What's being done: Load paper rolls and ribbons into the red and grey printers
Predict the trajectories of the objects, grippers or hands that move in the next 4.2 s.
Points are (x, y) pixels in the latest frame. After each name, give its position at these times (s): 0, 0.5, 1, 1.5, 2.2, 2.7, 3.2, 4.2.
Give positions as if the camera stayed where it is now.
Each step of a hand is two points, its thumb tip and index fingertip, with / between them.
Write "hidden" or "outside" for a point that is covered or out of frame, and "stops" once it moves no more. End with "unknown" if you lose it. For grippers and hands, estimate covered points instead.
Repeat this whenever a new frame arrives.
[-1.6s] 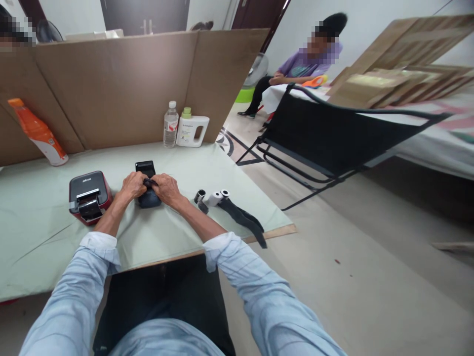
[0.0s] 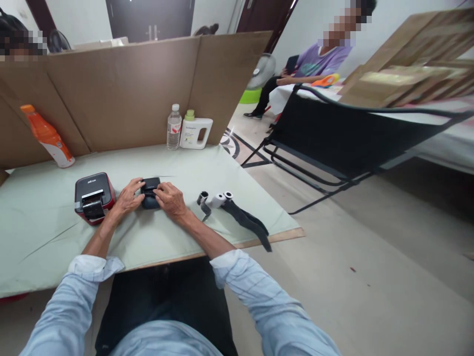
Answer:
small grey printer: (151, 194) (152, 195) (155, 196) (154, 193) (161, 179) (179, 170) (194, 171) (189, 178)
left hand: (142, 195)/(148, 183) (150, 211)/(146, 185) (153, 214)/(149, 183) (155, 210)/(149, 178) (163, 196)/(151, 166) (182, 187)/(175, 158) (192, 187)/(190, 158) (96, 207)/(89, 197)
right hand: (157, 195)/(152, 194) (155, 208)/(155, 185) (155, 209)/(162, 184) (158, 205)/(164, 186) (161, 205)/(163, 211) (159, 203)/(159, 207) (157, 201)/(159, 203) (112, 213)/(102, 194)

